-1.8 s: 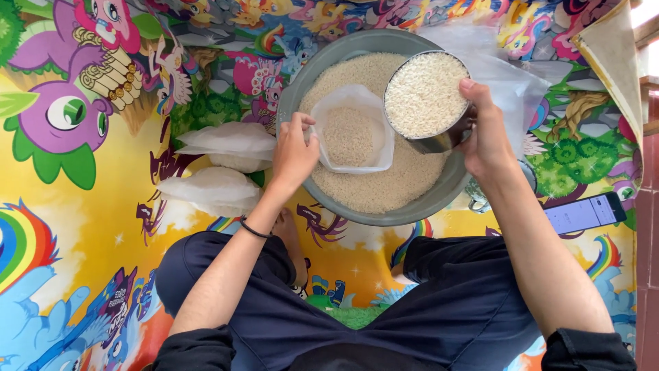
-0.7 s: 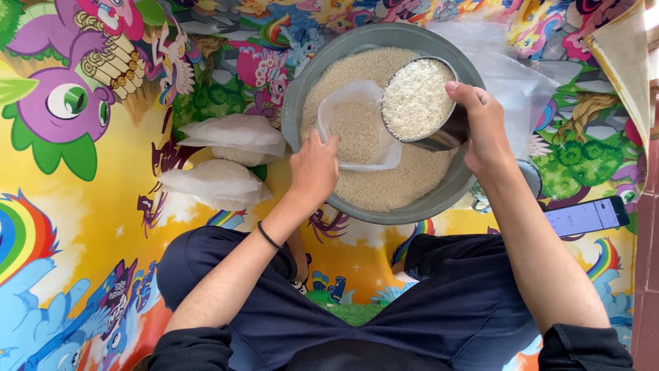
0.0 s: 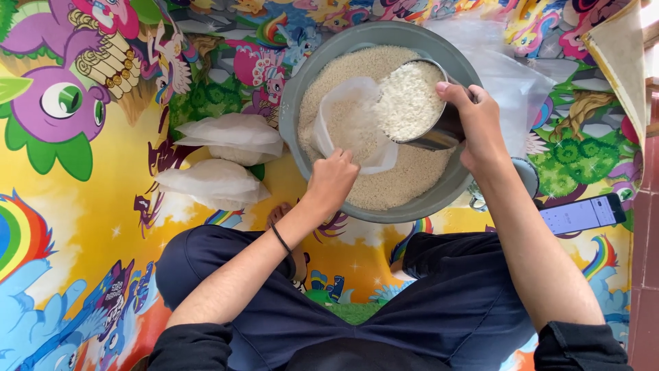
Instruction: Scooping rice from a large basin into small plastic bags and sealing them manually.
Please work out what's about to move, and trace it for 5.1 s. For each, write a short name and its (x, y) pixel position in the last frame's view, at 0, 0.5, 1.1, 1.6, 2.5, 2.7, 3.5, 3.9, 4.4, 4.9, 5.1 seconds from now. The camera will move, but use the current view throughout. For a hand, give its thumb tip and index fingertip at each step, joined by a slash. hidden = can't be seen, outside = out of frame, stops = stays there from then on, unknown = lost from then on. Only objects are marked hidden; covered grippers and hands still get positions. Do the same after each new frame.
left hand: (347, 167)/(348, 173) (347, 165)/(348, 172) (360, 180)/(354, 170) (419, 184)/(384, 140) (448, 164)/(407, 129) (448, 165)/(407, 130) (424, 174)/(398, 129) (404, 191)/(411, 183) (316, 112)/(319, 114) (326, 133)/(339, 132) (329, 136)/(340, 135)
right hand: (434, 80)/(464, 86) (426, 83)/(462, 85) (421, 84)/(454, 88) (419, 87)/(455, 96) (443, 84)/(465, 89) (443, 84)/(465, 88) (434, 84)/(450, 107) (431, 87)/(456, 99) (420, 84)/(452, 93) stops

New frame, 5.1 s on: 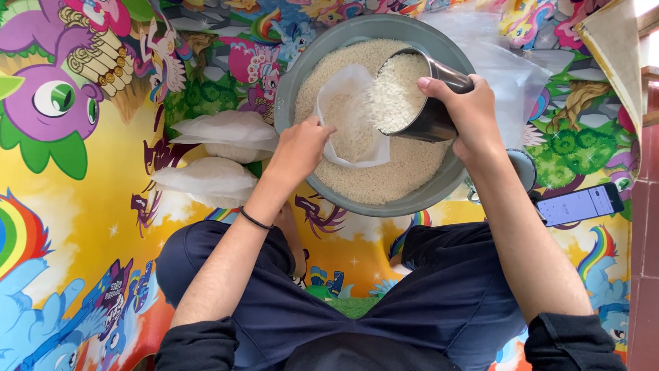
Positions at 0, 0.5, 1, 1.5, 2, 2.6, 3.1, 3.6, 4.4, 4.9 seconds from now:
left hand: (321, 134)/(333, 132) (321, 138)/(326, 142) (318, 142)/(321, 143) stops
right hand: (407, 75)/(443, 83) (409, 76)/(449, 80) (420, 85)/(443, 77) (420, 84)/(444, 76) (418, 86)/(444, 78) (414, 88)/(446, 79) (414, 89)/(444, 79) (413, 89)/(445, 79) (414, 87)/(456, 77) (411, 88)/(460, 73)

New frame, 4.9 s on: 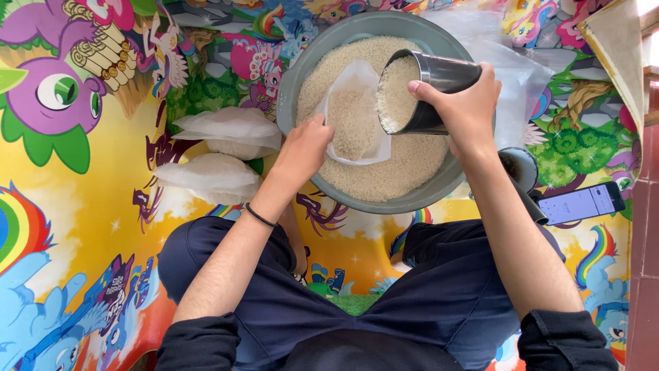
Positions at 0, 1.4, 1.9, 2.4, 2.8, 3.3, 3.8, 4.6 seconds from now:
metal measuring cup: (427, 92) (422, 90) (420, 89) stops
right hand: (415, 85)/(463, 70) (401, 89)/(459, 64) (396, 88)/(458, 59) (393, 89)/(457, 59) (391, 89)/(460, 55) stops

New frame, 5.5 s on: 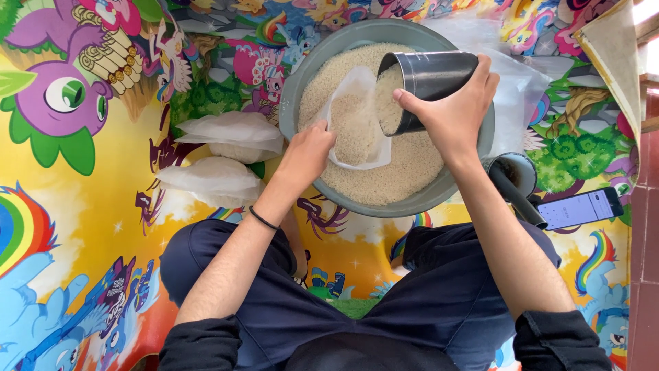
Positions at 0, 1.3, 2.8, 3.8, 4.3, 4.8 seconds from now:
right hand: (397, 93)/(469, 59) (398, 92)/(472, 55) (387, 95)/(469, 53) stops

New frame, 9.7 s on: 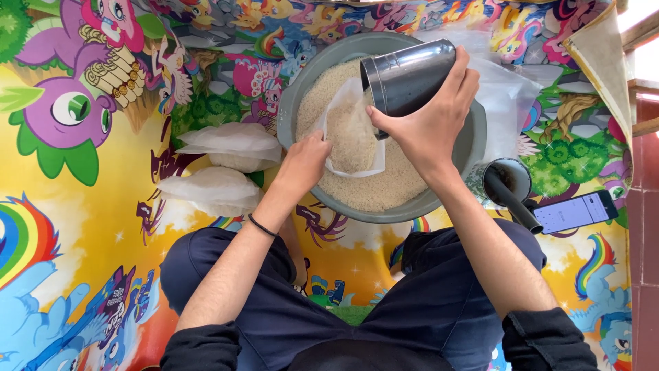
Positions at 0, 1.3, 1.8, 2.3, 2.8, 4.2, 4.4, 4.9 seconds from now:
metal measuring cup: (409, 81) (407, 79) (405, 80) (411, 78) (412, 74) (404, 79) (408, 76) (409, 66)
right hand: (370, 104)/(458, 48) (368, 103)/(459, 45) (367, 107)/(455, 46) (373, 105)/(463, 47) (372, 99)/(463, 42) (366, 108)/(454, 46) (370, 102)/(460, 44) (368, 93)/(459, 34)

